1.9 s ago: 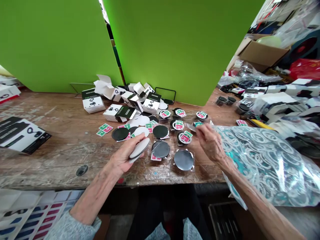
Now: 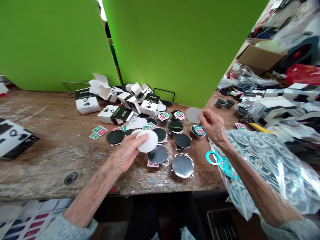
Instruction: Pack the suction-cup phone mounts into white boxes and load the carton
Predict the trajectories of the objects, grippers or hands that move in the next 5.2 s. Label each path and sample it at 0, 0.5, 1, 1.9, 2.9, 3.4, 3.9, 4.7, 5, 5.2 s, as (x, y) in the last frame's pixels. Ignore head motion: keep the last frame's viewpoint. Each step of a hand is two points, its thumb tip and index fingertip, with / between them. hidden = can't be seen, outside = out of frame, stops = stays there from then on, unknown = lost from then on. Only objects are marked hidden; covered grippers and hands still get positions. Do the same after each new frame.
stack of white-backed discs: (146, 141) (159, 136) (138, 136) hidden hidden (126, 138) stops
black adhesive disc: (194, 115) (197, 124) (199, 132) stops
black adhesive disc: hidden hidden hidden (131, 126) (165, 119) (178, 116) stops
black adhesive disc: hidden hidden hidden hidden hidden hidden (145, 110) (201, 121) stops
white and black product box: (150, 105) (150, 105) (150, 105) (150, 105) (150, 105) (150, 105) (148, 107) (147, 110) (146, 111) (145, 107)
left hand: (154, 135)/(153, 133) (161, 133)/(160, 130) (134, 128)/(132, 125) (131, 126)/(129, 121) (140, 129)/(139, 122) (132, 125)/(129, 125) (123, 119)/(125, 123) unknown
right hand: (197, 119)/(194, 120) (191, 133)/(187, 130) (173, 112)/(170, 112) (138, 134)/(131, 130) (166, 113)/(165, 113) (133, 135)/(133, 127) (149, 109)/(147, 110) (154, 113)/(156, 109) (142, 115)/(146, 107) (145, 108)/(147, 105)

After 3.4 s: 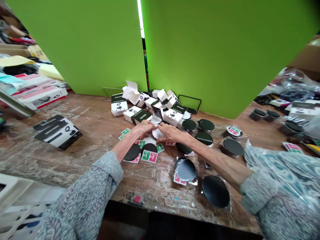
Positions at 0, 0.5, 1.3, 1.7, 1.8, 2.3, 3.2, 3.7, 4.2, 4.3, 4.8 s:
black adhesive disc: (215, 191) (215, 191) (215, 191) (215, 191) (215, 191) (215, 191) (215, 191) (217, 195) (222, 213) (196, 213) (185, 221)
black adhesive disc: hidden (173, 116) (235, 133) stops
bagged suction-cup phone mount: (215, 194) (215, 194) (215, 194) (215, 194) (215, 194) (215, 194) (215, 194) (216, 198) (215, 201) (194, 199) (181, 213)
white and black product box: (174, 115) (174, 116) (173, 116) (171, 116) (170, 112) (177, 99) (150, 225) (145, 209) (166, 214) (168, 228) (158, 214)
left hand: (158, 129)/(155, 129) (153, 124)/(152, 127) unknown
right hand: (158, 141)/(158, 132) (178, 116)/(176, 116) (181, 120)/(184, 115) (167, 120)/(172, 112) (172, 114)/(173, 111) (187, 103)/(179, 105) (208, 206)/(201, 209) (218, 201)/(222, 186) (226, 236)/(236, 202) outside/(224, 202) outside/(189, 193)

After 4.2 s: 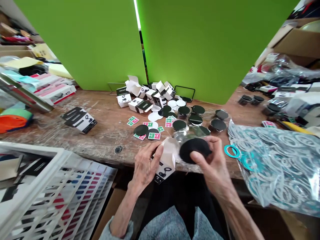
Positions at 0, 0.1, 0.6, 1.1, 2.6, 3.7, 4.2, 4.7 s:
black adhesive disc: (194, 151) (179, 149) (174, 155) (175, 142) hidden hidden hidden hidden
bagged suction-cup phone mount: (193, 147) (179, 145) (172, 154) (175, 138) hidden hidden hidden hidden
white and black product box: (165, 163) (166, 170) (159, 164) (163, 158) (151, 155) (108, 138) (108, 136) (108, 136)
white and black product box: hidden hidden hidden hidden hidden (150, 95) (153, 95) (163, 91)
left hand: (161, 148)/(164, 145) (162, 147)/(166, 144) (159, 141)/(164, 138) (157, 139)/(163, 133) (142, 161)/(144, 146) (104, 142)/(101, 136) unknown
right hand: (191, 153)/(202, 144) (181, 150)/(193, 141) (173, 158)/(175, 140) (172, 143)/(183, 132) (156, 161)/(156, 148) (150, 148)/(143, 141) (159, 101)/(158, 101) (178, 96)/(174, 97)

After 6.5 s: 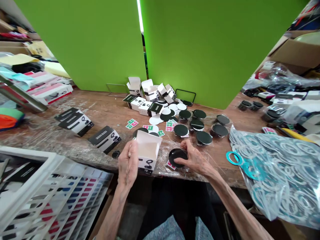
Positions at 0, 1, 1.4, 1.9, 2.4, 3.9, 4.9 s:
bagged suction-cup phone mount: (177, 160) (167, 149) (166, 154) (167, 155) hidden hidden hidden
white and black product box: (146, 153) (170, 153) (165, 153) (166, 153) (165, 156) (166, 157) (130, 140)
left hand: (136, 143)/(141, 145) (155, 144)/(163, 143) (156, 153)/(153, 143) (160, 157)/(157, 145) (160, 164)/(162, 153) (160, 127)/(161, 123) (158, 107)/(160, 104)
right hand: (179, 159)/(183, 148) (169, 152)/(163, 142) (172, 167)/(162, 159) (177, 155)/(176, 142) (176, 161)/(169, 151) (176, 164)/(168, 153) (163, 169)/(159, 158)

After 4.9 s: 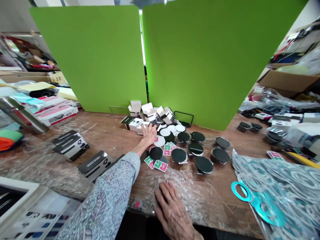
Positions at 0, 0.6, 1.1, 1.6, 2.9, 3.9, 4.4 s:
black adhesive disc: (203, 165) (203, 165) (203, 165) (201, 163) (207, 179) (194, 187) hidden
bagged suction-cup phone mount: (203, 167) (203, 167) (203, 167) (201, 166) (207, 183) (194, 178) (184, 186)
white and black product box: (151, 128) (173, 170) (170, 186) (169, 187) (200, 224) (188, 200) (185, 198)
left hand: (156, 129)/(158, 127) (167, 151)/(168, 151) (161, 175)/(158, 167) (156, 175)/(159, 178) (179, 184)/(184, 186) (175, 171)/(182, 173) (170, 178)/(177, 173)
right hand: (159, 206)/(155, 190) (184, 168)/(185, 158) (186, 180)/(179, 180) (199, 166)/(204, 157) (209, 181)/(205, 171) (198, 190)/(202, 168) (192, 204)/(183, 188)

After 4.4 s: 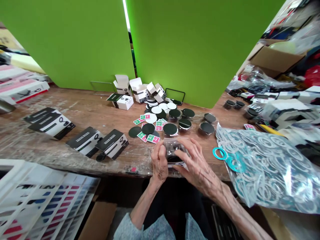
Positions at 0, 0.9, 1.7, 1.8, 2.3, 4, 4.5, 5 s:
white and black product box: (173, 159) (175, 158) (170, 159) (172, 160) (116, 158) hidden hidden hidden
white and black product box: (158, 93) (158, 93) (158, 93) (158, 93) (158, 93) (156, 91) (167, 89) (177, 75)
white and black product box: (125, 102) (125, 102) (125, 102) (125, 102) (125, 102) hidden (133, 98) (133, 98)
left hand: (160, 147)/(167, 143) (167, 160)/(166, 148) (167, 168)/(173, 160) (166, 170)/(171, 162) (84, 154)/(69, 145) unknown
right hand: (179, 163)/(172, 152) (185, 159)/(183, 147) (186, 167)/(178, 156) (185, 168)/(178, 157) (128, 175)/(133, 153) (157, 95)/(155, 90) (169, 94)/(169, 95) unknown

